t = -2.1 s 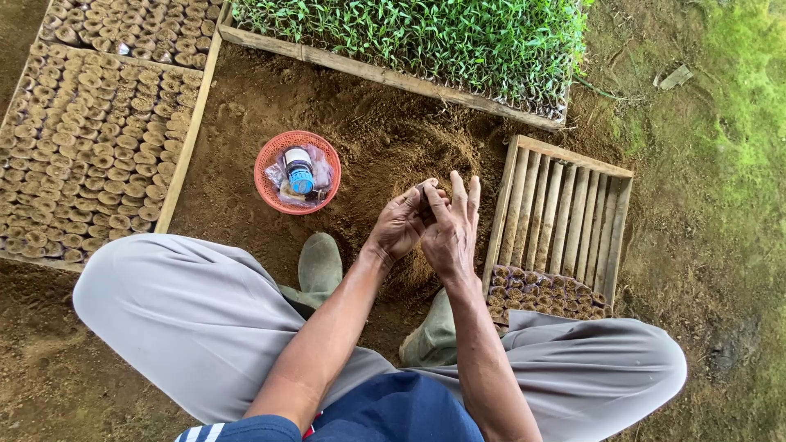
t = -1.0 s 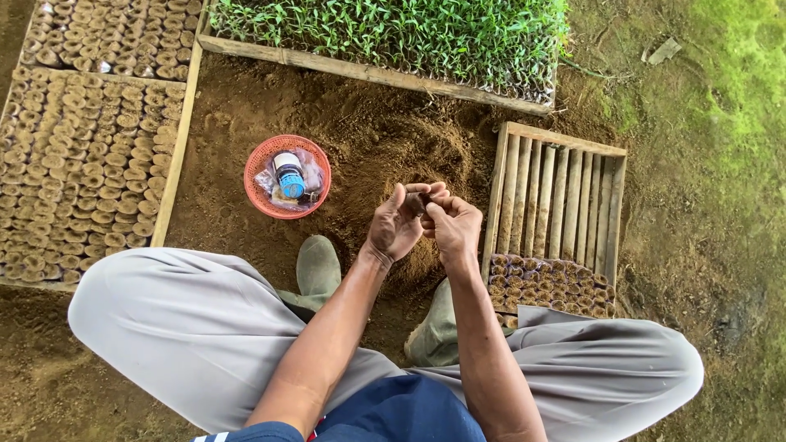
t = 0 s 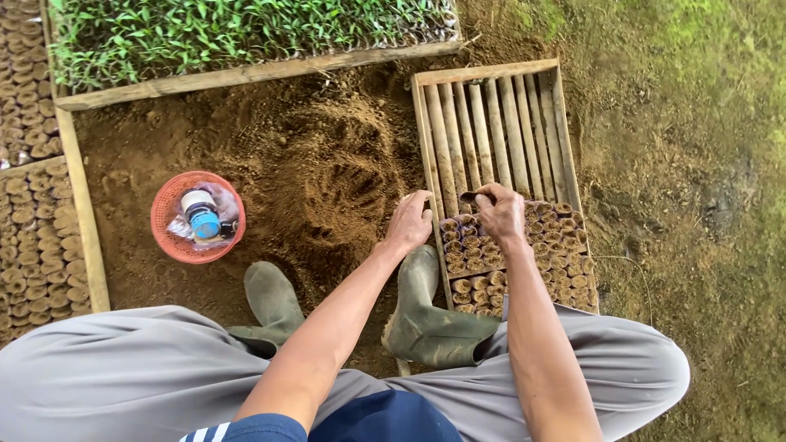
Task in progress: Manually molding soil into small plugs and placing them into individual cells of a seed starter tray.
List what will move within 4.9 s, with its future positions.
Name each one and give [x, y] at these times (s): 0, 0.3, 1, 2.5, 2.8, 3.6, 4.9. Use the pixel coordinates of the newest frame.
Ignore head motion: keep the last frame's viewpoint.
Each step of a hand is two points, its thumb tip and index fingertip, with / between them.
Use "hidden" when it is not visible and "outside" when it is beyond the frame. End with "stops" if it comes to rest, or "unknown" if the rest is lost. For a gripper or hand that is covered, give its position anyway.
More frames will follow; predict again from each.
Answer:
small soil-filled plastic sleeve: [469, 196] [445, 207] [443, 208] hidden hidden [472, 213] [472, 213]
left hand: [429, 213]/[433, 197] [419, 227]/[434, 201] [420, 232]/[436, 198] [408, 234]/[417, 196] [405, 239]/[410, 201] [374, 219]/[369, 230] [240, 255]/[228, 256]
right hand: [479, 196]/[473, 193] [452, 207]/[445, 205] [444, 210]/[440, 207] [458, 229]/[437, 209] [461, 226]/[438, 204] [416, 191]/[409, 184] [207, 234]/[201, 222]

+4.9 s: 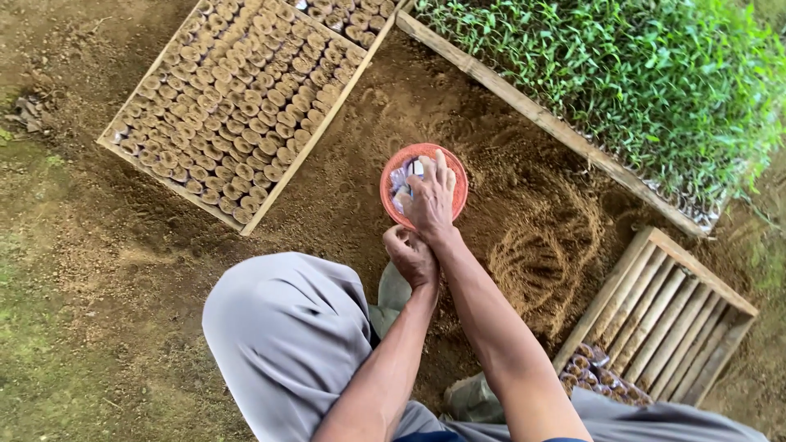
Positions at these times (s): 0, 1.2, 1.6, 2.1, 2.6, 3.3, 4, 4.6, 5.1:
small soil-filled plastic sleeve: hidden [527, 268] [574, 307] [574, 312] [559, 308] [558, 296] [547, 298] [508, 279] [496, 269]
left hand: [413, 235]/[406, 228] [512, 256]/[512, 262] [561, 298]/[555, 303] [560, 298]/[556, 308] [545, 287]/[550, 301] [567, 309]/[555, 309] [542, 294]/[533, 304] [506, 277]/[493, 282] [498, 271]/[490, 275]
right hand: [403, 197]/[410, 186] [538, 281]/[532, 279] [593, 321]/[584, 318] [601, 328]/[591, 328] [573, 317]/[568, 319] [560, 306]/[558, 308] [553, 302]/[551, 307] [521, 280]/[516, 282] [492, 284]/[492, 280]

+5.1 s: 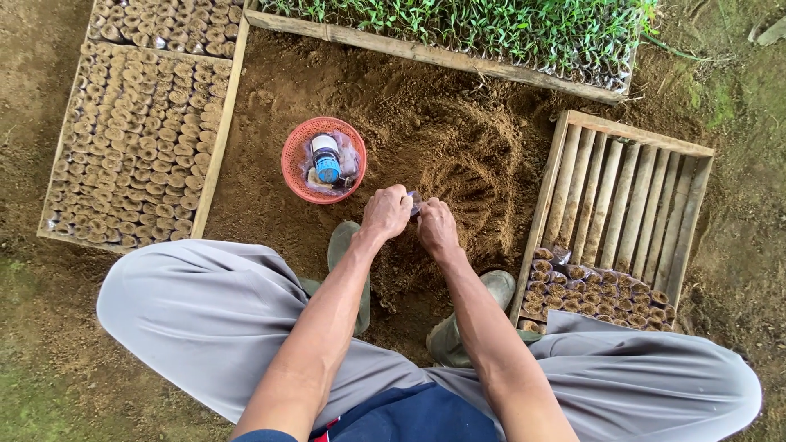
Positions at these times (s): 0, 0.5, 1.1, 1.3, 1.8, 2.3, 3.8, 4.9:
small soil-filled plastic sleeve: [414, 203] [417, 199] [427, 196] [427, 198] [435, 187] [442, 190] [417, 197] [422, 198]
left hand: [407, 201]/[406, 209] [416, 197]/[411, 205] [424, 195]/[418, 206] [428, 193]/[423, 204] [433, 186]/[432, 199] [442, 192]/[440, 205] [400, 181]/[413, 183] [414, 179]/[421, 182]
right hand: [421, 218]/[421, 215] [435, 191]/[432, 184] [440, 198]/[429, 186] [438, 200]/[432, 196] [446, 191]/[442, 192] [451, 192]/[451, 195] [426, 214]/[428, 215] [431, 193]/[420, 188]

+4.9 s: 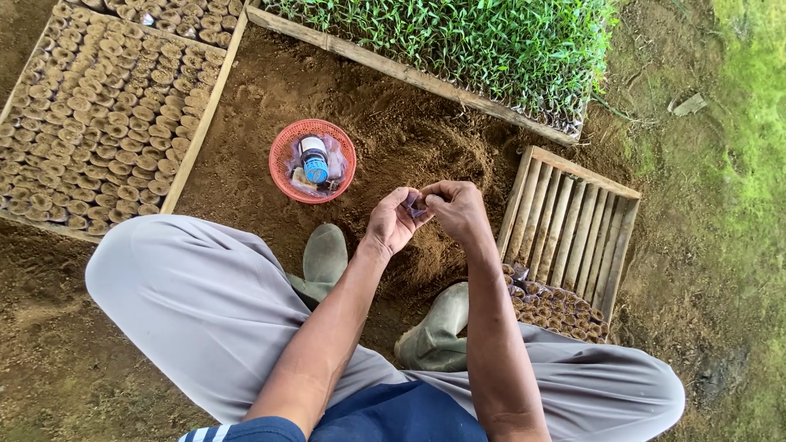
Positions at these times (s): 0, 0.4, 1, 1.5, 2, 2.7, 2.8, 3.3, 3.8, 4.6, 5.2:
left hand: [407, 189]/[414, 192] [407, 189]/[414, 192] [395, 181]/[406, 183] [394, 179]/[409, 175] [399, 178]/[413, 172] [396, 174]/[410, 168] [397, 174]/[411, 168] [404, 178]/[417, 171] stops
right hand: [429, 202]/[419, 196] [434, 200]/[416, 196] [415, 216]/[415, 208] [415, 222]/[418, 218] [455, 194]/[454, 189] [422, 196]/[422, 192] [424, 196]/[423, 193] [430, 194]/[428, 191] [432, 201]/[429, 196] [436, 195]/[431, 187] [444, 198]/[433, 191]

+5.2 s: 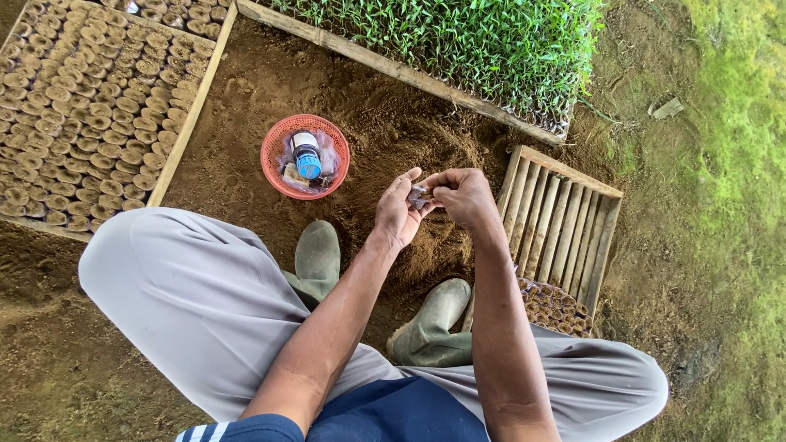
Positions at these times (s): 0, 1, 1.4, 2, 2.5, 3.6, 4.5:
left hand: [402, 178]/[414, 170] [406, 177]/[418, 171] [413, 178]/[433, 180] [415, 184]/[436, 183] [409, 182]/[425, 177] stops
right hand: [442, 195]/[431, 188] [432, 193]/[429, 187] [432, 194]/[432, 196] [442, 193]/[440, 186] [434, 204]/[435, 199] [434, 194]/[434, 194] [421, 207]/[423, 208]

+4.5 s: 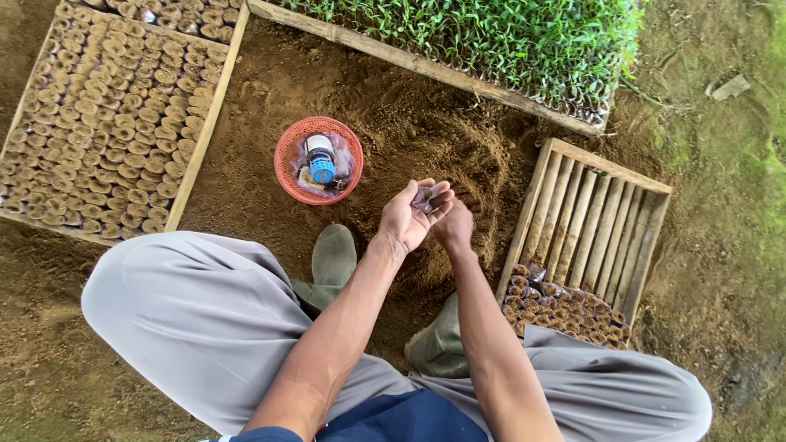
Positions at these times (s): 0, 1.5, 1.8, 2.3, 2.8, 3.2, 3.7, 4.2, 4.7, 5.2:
small soil-filled plastic sleeve: [422, 199] [432, 190] [430, 189] [430, 190] [432, 189] [432, 188] [433, 196] [447, 194] stops
left hand: [410, 178]/[430, 179] [417, 175]/[430, 174] [413, 174]/[426, 175] [418, 172]/[430, 173] [420, 173]/[432, 174] [421, 171]/[432, 172] [421, 175]/[432, 173] [424, 188]/[440, 195] [427, 181]/[447, 178] [433, 180]/[451, 176]
right hand: [432, 210]/[434, 211] [485, 188]/[479, 185] [463, 181]/[458, 176] [452, 190]/[448, 182] [457, 187]/[450, 177] [455, 188]/[446, 176] [444, 200]/[441, 195] [451, 190]/[452, 191] [455, 206]/[450, 198] [465, 220]/[445, 193]

